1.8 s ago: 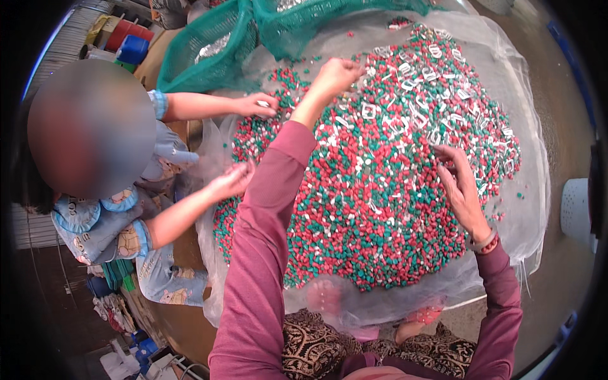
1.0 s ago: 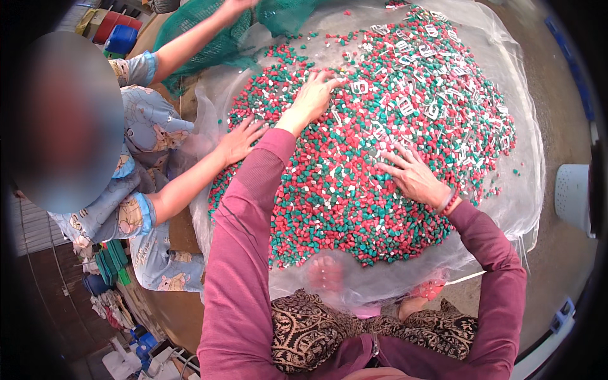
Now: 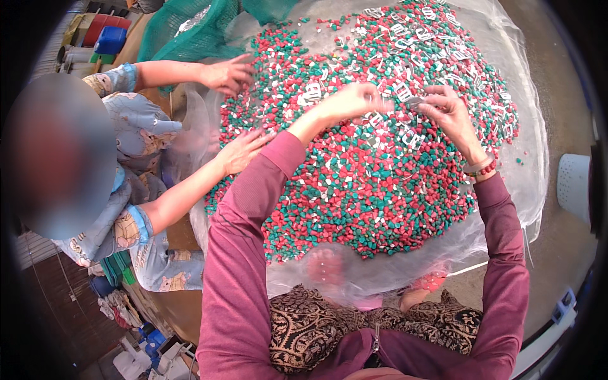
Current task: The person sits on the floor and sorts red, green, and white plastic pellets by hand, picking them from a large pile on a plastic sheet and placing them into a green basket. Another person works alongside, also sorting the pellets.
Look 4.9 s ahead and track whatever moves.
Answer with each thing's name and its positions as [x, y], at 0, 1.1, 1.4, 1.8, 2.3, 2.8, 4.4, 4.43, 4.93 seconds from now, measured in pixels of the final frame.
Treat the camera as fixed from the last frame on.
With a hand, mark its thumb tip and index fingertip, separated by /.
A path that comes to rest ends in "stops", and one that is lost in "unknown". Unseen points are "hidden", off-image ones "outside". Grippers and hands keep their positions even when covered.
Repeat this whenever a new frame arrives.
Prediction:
handful of silver metal buckles: [414, 103] [408, 147] [428, 140] [415, 138] [461, 133] [420, 130] hidden hidden hidden
left hand: [383, 109]/[377, 104] [385, 96]/[381, 81] [379, 104]/[375, 82] [383, 68]/[380, 73] [400, 105]/[395, 89] [317, 77]/[313, 73] outside outside [381, 178]/[400, 176]
right hand: [421, 109]/[419, 104] [403, 152]/[405, 142] [421, 143]/[425, 129] [409, 141]/[414, 133] [463, 128]/[449, 117] [417, 134]/[411, 127] [453, 110]/[449, 76] [458, 112]/[454, 78] [427, 126]/[421, 106]

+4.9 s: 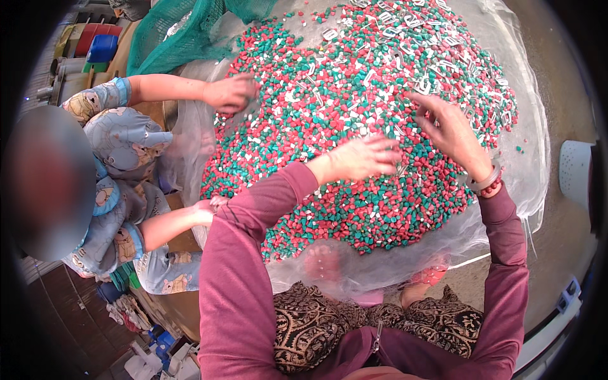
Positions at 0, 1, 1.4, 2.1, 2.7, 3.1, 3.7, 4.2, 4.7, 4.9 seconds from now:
pile of red, green and white pellets: [361, 123] [375, 105] [395, 89] [351, 138] stops
handful of silver metal buckles: hidden hidden hidden hidden [458, 107] [409, 133] [372, 162] [357, 173] [395, 178] [432, 155]
left hand: [375, 172]/[394, 169] [330, 39]/[330, 22] [346, 41]/[350, 30] [329, 37]/[328, 48] [374, 122]/[383, 102] [350, 138]/[354, 121] [337, 176]/[343, 159] [342, 169]/[348, 132] [354, 197]/[398, 153] [342, 175]/[339, 111]
right hand: [418, 117]/[412, 96] [421, 145]/[415, 99] [491, 91]/[503, 82] [396, 125]/[396, 108] [450, 116]/[454, 91] [409, 141]/[403, 126] [383, 170]/[375, 148] [357, 164]/[345, 159] [393, 166]/[384, 151] [441, 137]/[427, 126]

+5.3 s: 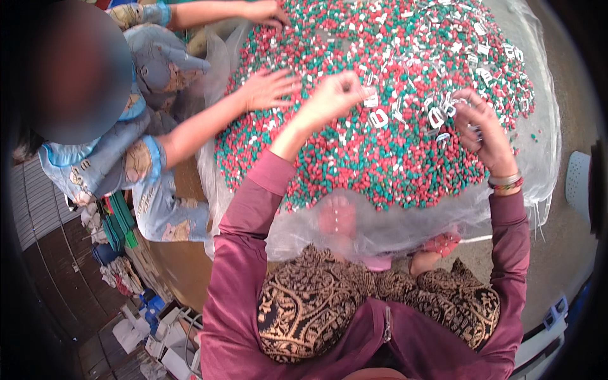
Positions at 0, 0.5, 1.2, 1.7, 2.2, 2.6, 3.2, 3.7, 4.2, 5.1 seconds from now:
handful of silver metal buckles: [465, 116] [445, 117] [428, 122] [431, 136] [469, 100] [474, 123] [490, 120] [446, 109] [494, 119] [449, 104]
handful of silver metal buckles: hidden hidden hidden hidden [385, 92] [373, 119] [349, 101] [363, 121] [381, 93] [380, 78]
left hand: [369, 94]/[361, 97] [367, 106]/[355, 92] [384, 94]/[381, 90] [397, 119]/[399, 107] [377, 92]/[379, 89] [379, 125]/[369, 118] [350, 82]/[354, 83] [378, 110]/[383, 110] [400, 120]/[406, 100] [380, 56]/[384, 51]
right hand: [460, 108]/[453, 97] [447, 117]/[436, 111] [430, 98]/[411, 106] [421, 131]/[419, 125] [473, 89]/[465, 81] [467, 109]/[470, 123] [488, 107]/[486, 106] [434, 106]/[444, 102] [491, 111]/[485, 103] [447, 105]/[448, 93]

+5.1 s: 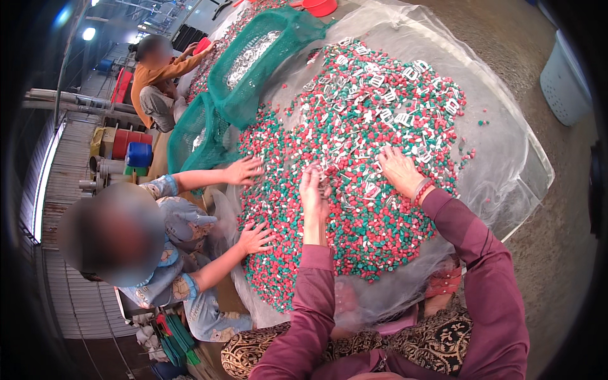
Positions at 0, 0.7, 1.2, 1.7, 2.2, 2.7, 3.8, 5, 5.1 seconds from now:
handful of silver metal buckles: [391, 165] [406, 180] [417, 157] [381, 204] [317, 127] hidden hidden hidden hidden
handful of silver metal buckles: [322, 185] [352, 156] [343, 181] [380, 206] [317, 127] hidden hidden hidden hidden
left hand: [313, 170]/[316, 164] [366, 153]/[360, 150] [331, 169]/[333, 166] [368, 183]/[385, 172] [305, 113]/[317, 110] [427, 170]/[434, 158] [383, 171]/[379, 159] [228, 87]/[245, 82] [276, 111]/[288, 106]
right hand: [391, 168]/[386, 158] [399, 182]/[401, 178] [411, 160]/[403, 151] [375, 207]/[358, 180] [413, 175]/[404, 154] [476, 121]/[478, 106] [410, 164]/[405, 159] [401, 149]/[399, 145] [404, 150]/[402, 144]

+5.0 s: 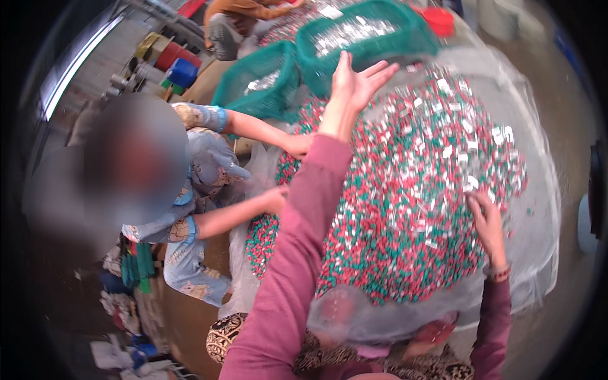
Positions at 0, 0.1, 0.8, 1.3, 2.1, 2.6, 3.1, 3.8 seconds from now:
few silver metal buckles: hidden hidden [424, 200] [431, 203] [419, 216] hidden hidden hidden
left hand: [340, 51]/[354, 55] [379, 101]/[387, 102] [419, 209]/[424, 196] [429, 209]/[431, 198] [421, 214]/[423, 215] [402, 198]/[402, 192] [427, 190]/[428, 177] [407, 201]/[404, 190]
right hand: [471, 200]/[469, 194] [472, 202]/[471, 195] [439, 235]/[442, 210] [439, 216]/[441, 198] [474, 197]/[472, 182] [476, 206]/[480, 187] [448, 199]/[445, 190] [453, 225]/[451, 202]

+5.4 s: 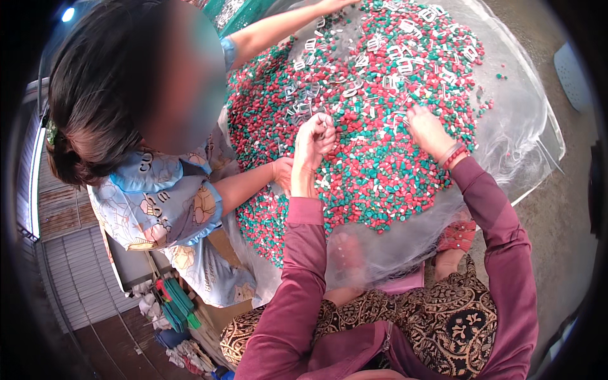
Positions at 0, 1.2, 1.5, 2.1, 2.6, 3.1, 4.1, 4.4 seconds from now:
small bunch of silver metal pieces: [410, 120] [448, 102] [435, 128] [460, 157] [445, 168] [467, 169] [431, 191] [446, 181]
left hand: [326, 124]/[330, 127] [400, 153]/[399, 153] [385, 142]/[385, 140] [404, 104]/[397, 104] [380, 115]/[375, 123] [409, 114]/[398, 115] [378, 137]/[382, 143] [448, 183]/[441, 175]
right hand: [412, 128]/[412, 118] [439, 93]/[443, 95] [430, 130]/[437, 124] [465, 148]/[459, 150] [439, 158]/[441, 168] [461, 158]/[458, 168] [432, 165]/[420, 174] [443, 159]/[428, 156]

